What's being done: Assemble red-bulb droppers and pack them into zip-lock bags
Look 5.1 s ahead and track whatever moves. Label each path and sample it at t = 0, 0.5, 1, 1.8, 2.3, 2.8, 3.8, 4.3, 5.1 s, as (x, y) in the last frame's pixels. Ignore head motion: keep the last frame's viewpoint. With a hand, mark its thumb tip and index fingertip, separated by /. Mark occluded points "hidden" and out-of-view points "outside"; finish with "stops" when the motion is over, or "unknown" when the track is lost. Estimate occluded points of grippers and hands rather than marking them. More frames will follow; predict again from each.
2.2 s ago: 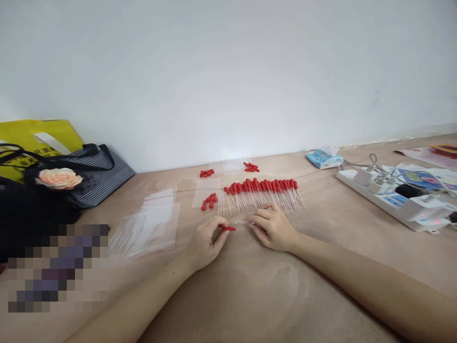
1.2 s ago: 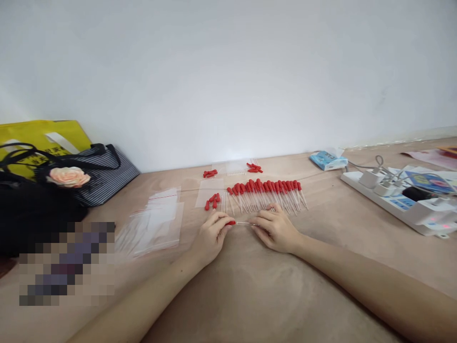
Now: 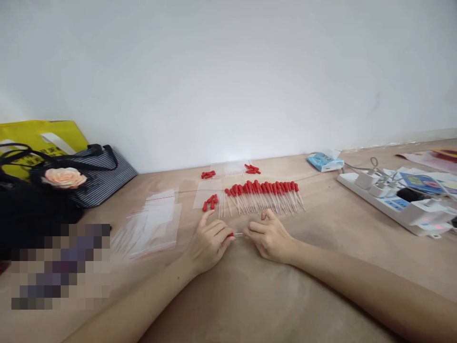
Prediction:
red rubber bulb: (231, 234) (231, 234) (228, 238) (247, 187) hidden hidden hidden hidden hidden
red rubber bulb: (205, 207) (205, 207) (205, 207) (205, 207) (205, 207) (197, 202) (230, 229) (230, 228) (230, 233)
left hand: (233, 235)/(234, 238) (234, 236)/(237, 233) (233, 239)/(235, 240) (217, 222)/(215, 205) (206, 211)/(203, 205) (199, 208)/(198, 204) (230, 231)/(234, 228) (228, 230)/(234, 227) (232, 233)/(234, 235)
right hand: (252, 233)/(246, 237) (242, 235)/(242, 235) (245, 235)/(245, 237) (246, 193)/(247, 190) (231, 200)/(233, 200) unknown

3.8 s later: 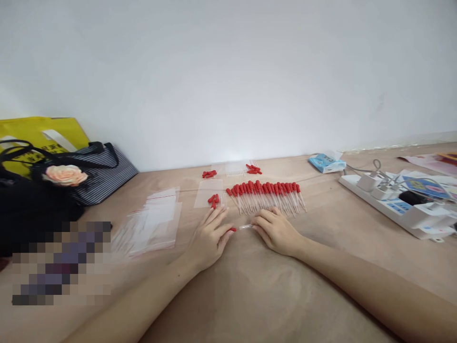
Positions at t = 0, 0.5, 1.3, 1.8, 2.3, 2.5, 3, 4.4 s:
red rubber bulb: (232, 230) (232, 228) (232, 233) (232, 234) (233, 233) (234, 227) (242, 182) hidden
clear glass dropper tube: (246, 227) (243, 227) (242, 232) (242, 233) (241, 233) (243, 228) (246, 192) hidden
left hand: (231, 231)/(235, 228) (230, 230)/(236, 227) (233, 233)/(236, 235) (235, 234)/(236, 238) (235, 234)/(237, 236) (229, 228)/(233, 223) (220, 221)/(219, 212) (220, 220)/(219, 212)
right hand: (255, 228)/(252, 228) (253, 228)/(249, 228) (254, 229)/(251, 235) (251, 232)/(247, 236) (244, 233)/(245, 234) (248, 229)/(249, 230) (245, 190)/(245, 187) (227, 202)/(232, 206)

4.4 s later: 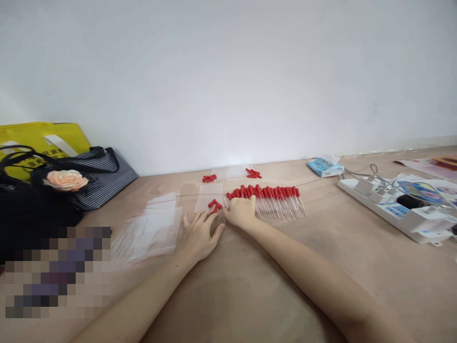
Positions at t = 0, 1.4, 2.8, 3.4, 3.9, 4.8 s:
red rubber bulb: hidden (230, 234) (230, 234) (231, 239) (229, 235) (241, 197)
clear glass dropper tube: hidden (245, 235) (240, 234) (240, 237) (240, 233) (250, 205)
left hand: (221, 225)/(220, 217) (231, 235)/(233, 235) (231, 234)/(234, 238) (235, 239)/(235, 243) (234, 238)/(235, 235) (224, 228)/(223, 214)
right hand: (228, 206)/(233, 210) (251, 237)/(250, 232) (247, 236)/(247, 239) (244, 236)/(244, 240) (244, 234)/(242, 237) (255, 211)/(252, 209)

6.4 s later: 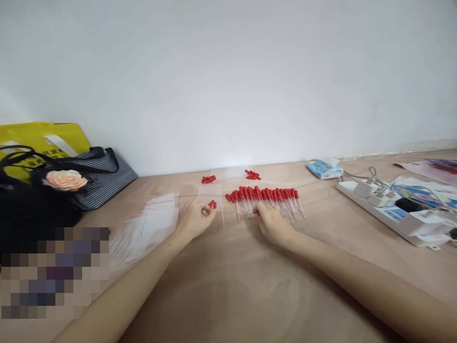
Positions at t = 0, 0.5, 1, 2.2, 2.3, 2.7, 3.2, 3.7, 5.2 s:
red rubber bulb: (208, 207) (229, 244) (226, 234) (230, 243) (231, 243) (224, 245) (227, 240) (225, 240) hidden
clear glass dropper tube: (253, 213) (250, 221) (243, 231) (238, 243) (238, 243) (240, 241) (241, 238) (242, 237) hidden
left hand: (216, 212)/(211, 218) (229, 249)/(229, 241) (226, 237)/(229, 238) (232, 244)/(233, 248) (232, 244)/(234, 248) (231, 245)/(230, 245) (230, 238)/(234, 238) (230, 241)/(232, 241) (207, 218)/(205, 212)
right hand: (257, 214)/(254, 214) (261, 224)/(253, 223) (252, 235)/(244, 232) (245, 242)/(244, 246) (244, 243)/(243, 247) (246, 242)/(243, 241) (249, 237)/(246, 241) (251, 236)/(249, 241) (223, 204)/(225, 205)

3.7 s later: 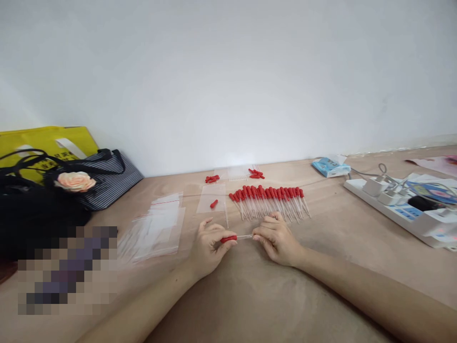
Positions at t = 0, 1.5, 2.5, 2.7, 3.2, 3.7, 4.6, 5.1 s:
red rubber bulb: (214, 204) (214, 204) (232, 230) (230, 228) (228, 231) (223, 230) (228, 244) (220, 223)
clear glass dropper tube: (226, 217) (225, 212) (247, 215) (244, 225) (242, 229) (236, 229) (238, 241) (236, 230)
left hand: (234, 240)/(236, 240) (211, 217)/(209, 211) (229, 232)/(236, 228) (230, 233)/(237, 231) (231, 234)/(236, 232) (229, 231)/(231, 232) (236, 243)/(237, 244) (228, 227)/(225, 222)
right hand: (255, 235)/(254, 240) (227, 203)/(229, 204) (255, 220)/(247, 219) (254, 229)/(246, 228) (254, 232)/(247, 232) (249, 235)/(240, 233) (246, 239)/(243, 242) (246, 236)/(242, 233)

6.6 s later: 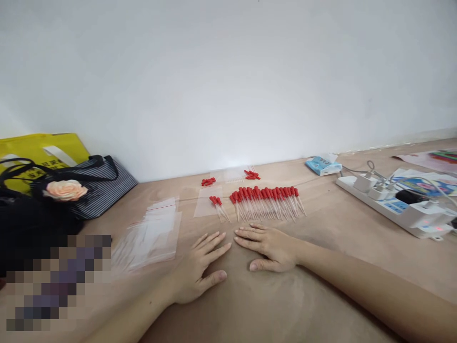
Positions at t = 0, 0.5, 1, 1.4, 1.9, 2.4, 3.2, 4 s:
clear zip-lock bag: (208, 203) (208, 203) (208, 198) (209, 193) (240, 242) (246, 245) (254, 251) (253, 254)
left hand: (222, 276)/(232, 244) (206, 223)/(206, 221) (211, 193)/(208, 193) (209, 194)/(206, 187) (237, 247)/(228, 243) (234, 247)/(231, 232) (236, 290)/(244, 259) (244, 296)/(260, 271)
right hand: (252, 273)/(234, 241) (250, 268)/(234, 241) (250, 268)/(235, 241) (250, 268)/(235, 241) (247, 231)/(241, 224) (260, 227)/(247, 223) (259, 266)/(242, 241) (262, 282)/(243, 228)

